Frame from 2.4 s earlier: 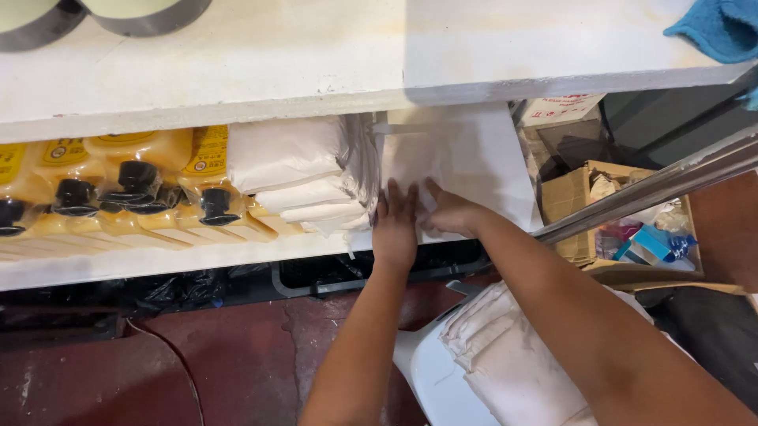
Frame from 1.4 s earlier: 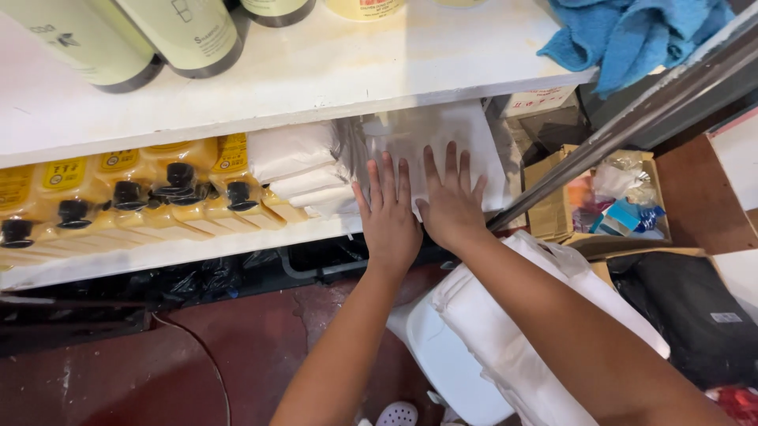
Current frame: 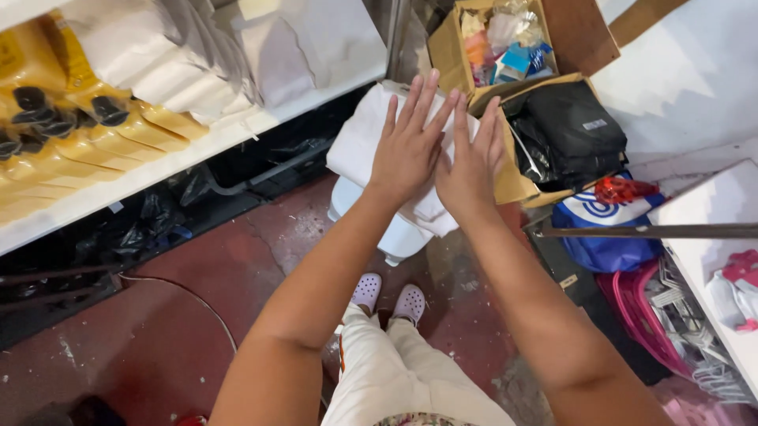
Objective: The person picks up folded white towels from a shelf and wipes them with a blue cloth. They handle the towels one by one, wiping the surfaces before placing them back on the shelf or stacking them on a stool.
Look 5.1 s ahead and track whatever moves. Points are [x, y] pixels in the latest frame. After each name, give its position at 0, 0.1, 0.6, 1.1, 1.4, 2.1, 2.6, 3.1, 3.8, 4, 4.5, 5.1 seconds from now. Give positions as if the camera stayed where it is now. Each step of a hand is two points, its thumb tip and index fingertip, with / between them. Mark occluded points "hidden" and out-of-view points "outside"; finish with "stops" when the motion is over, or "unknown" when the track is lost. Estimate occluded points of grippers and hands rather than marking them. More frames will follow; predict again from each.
folded white towel pack: [444, 154] [444, 154] [441, 148] [442, 143] [433, 129] outside outside outside outside outside outside outside
left hand: [438, 140]/[456, 90] [442, 145]/[455, 102] [432, 144]/[426, 109] [430, 140]/[414, 103] [421, 92]/[422, 89] outside outside outside outside outside outside outside
right hand: [439, 152]/[462, 97] [436, 155]/[462, 106] [434, 161]/[468, 122] [440, 157]/[483, 125] [451, 116]/[488, 76] outside outside outside outside outside outside outside

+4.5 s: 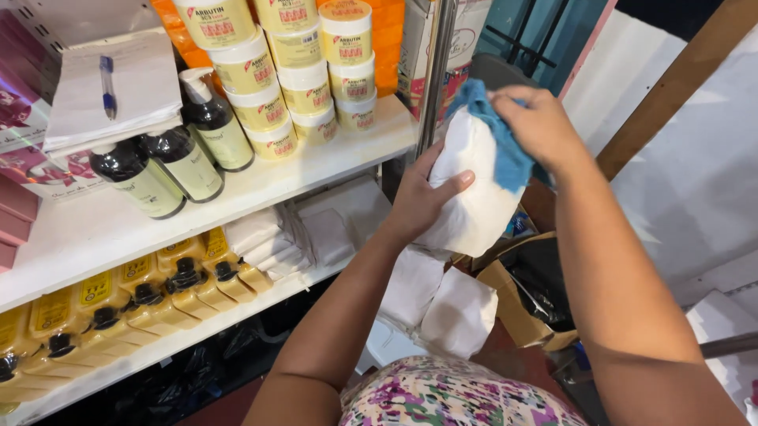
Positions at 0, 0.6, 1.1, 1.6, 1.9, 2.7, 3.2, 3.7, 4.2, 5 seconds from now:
blue cloth: [497, 136] [436, 137] [447, 161] [454, 224] [464, 243] [533, 140] [453, 148] [441, 131] [408, 151] [464, 192]
folded white towel pack: [474, 189] [403, 161] [413, 147] [452, 165] [446, 170] [449, 187] [433, 204] [428, 196] [427, 198] [432, 175]
left hand: [471, 177]/[464, 141] [414, 159]/[403, 125] [420, 146]/[398, 119] [451, 181]/[462, 137] [472, 216]/[462, 169] [432, 173]/[437, 162] [433, 190]/[431, 167] [423, 188]/[420, 170] [409, 181]/[404, 154] [442, 189]/[421, 151]
right hand: [489, 101]/[482, 102] [437, 165]/[448, 118] [444, 176]/[475, 130] [468, 168]/[434, 161] [484, 169]/[452, 163] [516, 140]/[525, 127] [434, 183]/[448, 140] [423, 154]/[435, 115] [383, 172]/[393, 134] [461, 180]/[467, 157]

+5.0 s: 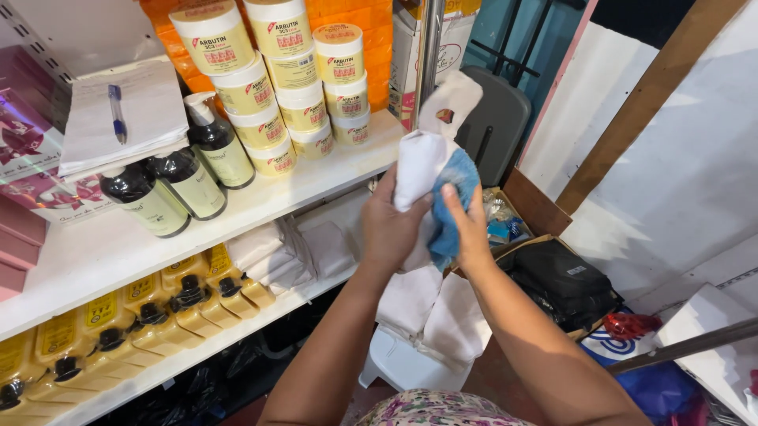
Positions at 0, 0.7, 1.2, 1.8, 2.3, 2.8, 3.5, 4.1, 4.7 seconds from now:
blue cloth: [454, 199] [471, 203] [423, 216] [412, 165] [457, 124] [423, 217] [371, 154] [374, 153] [377, 151]
folded white towel pack: [422, 183] [439, 209] [402, 200] [415, 225] [394, 221] [349, 208] [324, 206] [351, 210] [376, 209]
left hand: [431, 197]/[409, 161] [416, 185]/[456, 184] [371, 180]/[424, 172] [384, 197]/[421, 190] [355, 195]/[402, 190] [305, 186]/[353, 175] [295, 185]/[329, 185] [346, 194]/[348, 172] [374, 196]/[347, 176]
right hand: [450, 187]/[455, 165] [466, 181]/[460, 177] [419, 236]/[428, 204] [419, 165]/[417, 137] [467, 123]/[477, 99] [416, 190]/[413, 190] [371, 156]/[389, 152] [315, 167]/[321, 153] [370, 185]/[373, 169]

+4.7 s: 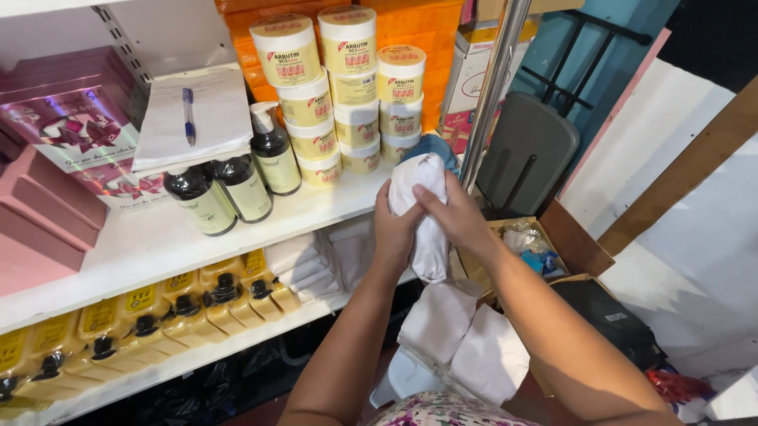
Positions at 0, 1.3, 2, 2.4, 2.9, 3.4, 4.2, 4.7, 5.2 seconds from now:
folded white towel pack: [423, 213] [408, 246] [395, 258] [377, 262] [367, 257] [360, 253] [355, 245] [358, 257] [358, 257]
left hand: [423, 200]/[395, 179] [400, 233]/[396, 222] [382, 253]/[374, 247] [367, 257]/[356, 249] [367, 259]/[346, 249] [360, 260]/[334, 250] [370, 287]/[353, 254] [363, 276]/[348, 254] [385, 268]/[376, 240]
right hand: [422, 189]/[423, 174] [426, 229]/[420, 226] [409, 244]/[406, 244] [395, 271]/[391, 241] [382, 264]/[378, 238] [376, 260]/[370, 239] [378, 286]/[360, 253] [373, 281]/[363, 255] [389, 267]/[394, 235]

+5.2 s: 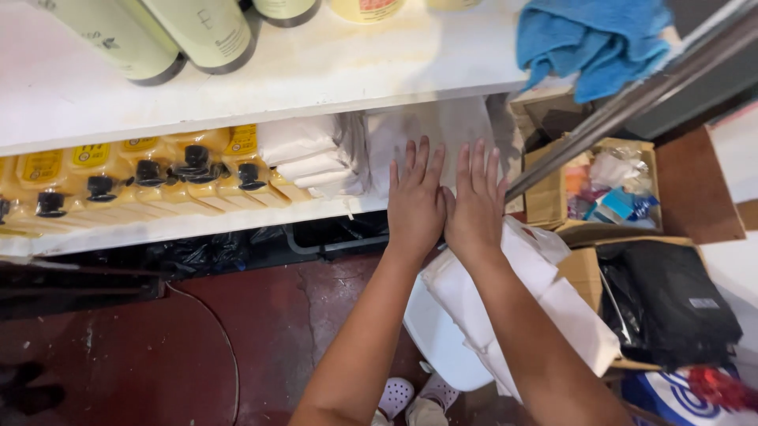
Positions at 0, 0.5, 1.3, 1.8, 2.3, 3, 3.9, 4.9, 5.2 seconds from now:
blue cloth: [592, 38] [592, 38] [592, 38] [592, 38] [592, 38] [605, 121] [653, 353] [594, 343] [595, 342]
folded white towel pack: [563, 337] [563, 337] [563, 337] [563, 337] [563, 337] [563, 337] [563, 337] [571, 354] [570, 353]
left hand: [440, 191]/[440, 146] [533, 264]/[576, 216] [689, 413]/outside [627, 301]/[743, 237] [542, 149]/[585, 42] [573, 128]/[591, 92] [586, 343]/[611, 299] [564, 373]/[563, 325] [569, 378]/[559, 322]
right hand: [446, 191]/[471, 145] [544, 268]/[601, 220] [685, 416]/outside [636, 329]/[745, 258] [534, 205]/[612, 128] [583, 142]/[657, 125] [597, 357]/[684, 346] [569, 349]/[593, 376] [573, 351]/[592, 360]

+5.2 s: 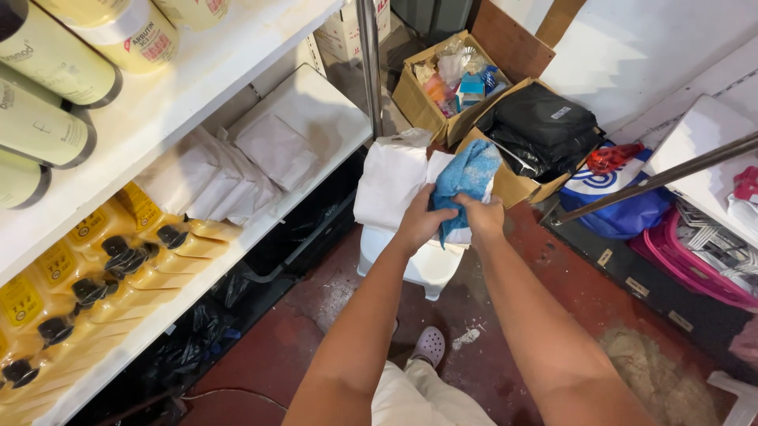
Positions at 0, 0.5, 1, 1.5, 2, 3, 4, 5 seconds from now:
blue cloth: [465, 181] [473, 180] [432, 143] [249, 108] [216, 61] [311, 31] [373, 160] outside
folded white towel pack: [457, 199] [461, 201] [390, 162] [310, 109] [239, 109] [267, 96] [304, 70] [277, 93]
left hand: [455, 211]/[438, 185] [426, 194]/[423, 184] [359, 142]/[385, 126] [264, 101]/[290, 87] [211, 76]/[241, 60] [240, 66]/[261, 46] [252, 54]/[207, 5] [262, 88]/[263, 66]
right hand: [456, 196]/[476, 194] [480, 187]/[482, 184] [450, 161]/[451, 131] [241, 163]/[205, 112] [181, 114]/[149, 45] [266, 21]/outside [355, 48]/[331, 36] [290, 40]/outside

